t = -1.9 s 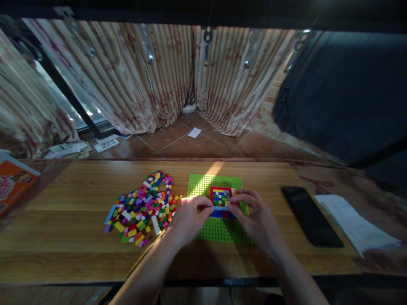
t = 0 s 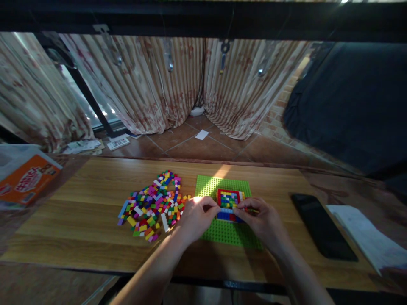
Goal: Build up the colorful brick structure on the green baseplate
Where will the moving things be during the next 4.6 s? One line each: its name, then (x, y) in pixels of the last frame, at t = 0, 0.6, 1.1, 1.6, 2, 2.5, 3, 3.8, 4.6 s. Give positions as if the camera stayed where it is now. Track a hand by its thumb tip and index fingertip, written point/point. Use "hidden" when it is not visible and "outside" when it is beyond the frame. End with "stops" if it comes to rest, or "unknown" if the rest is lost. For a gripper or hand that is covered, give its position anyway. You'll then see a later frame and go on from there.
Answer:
left hand: (219, 207)/(219, 214) (182, 180)/(184, 185) (179, 183)/(182, 189) (181, 186)/(183, 194) (199, 198)/(202, 202) (216, 211)/(221, 209) (219, 215)/(228, 211) (216, 212)/(221, 208) (204, 202)/(208, 199)
right hand: (235, 208)/(238, 210) (200, 221)/(194, 226) (186, 221)/(180, 223) (189, 215)/(185, 217) (215, 201)/(209, 202) (231, 205)/(227, 203) (233, 207)/(227, 204) (235, 205)/(229, 201) (235, 203)/(229, 201)

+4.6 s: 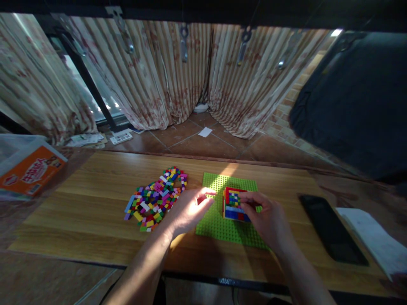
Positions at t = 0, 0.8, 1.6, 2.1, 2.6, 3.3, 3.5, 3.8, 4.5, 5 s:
left hand: (212, 199)/(215, 196) (178, 177)/(181, 177) (182, 179)/(186, 179) (190, 182)/(194, 180) (193, 183)/(196, 181) (192, 184)/(196, 182) (193, 185)/(196, 183) (200, 190)/(204, 190) (208, 197)/(212, 198) (217, 205)/(222, 205)
right hand: (244, 202)/(238, 199) (184, 223)/(178, 226) (192, 214)/(186, 215) (237, 202)/(232, 203) (239, 206)/(233, 208) stops

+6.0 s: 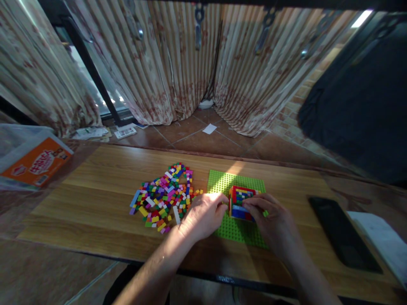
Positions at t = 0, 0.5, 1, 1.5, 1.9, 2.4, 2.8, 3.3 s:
left hand: (225, 206)/(230, 206) (226, 206)/(230, 206) (239, 198)/(247, 187) (245, 199)/(249, 194) (249, 201)/(247, 199) (239, 196)/(243, 182) (232, 202)/(237, 202) (232, 204)/(237, 208)
right hand: (246, 203)/(242, 206) (246, 202)/(241, 203) (264, 192)/(259, 193) (278, 195)/(269, 195) (277, 196)/(269, 197) (263, 199)/(254, 201) (248, 201)/(242, 202) (247, 203)/(242, 203)

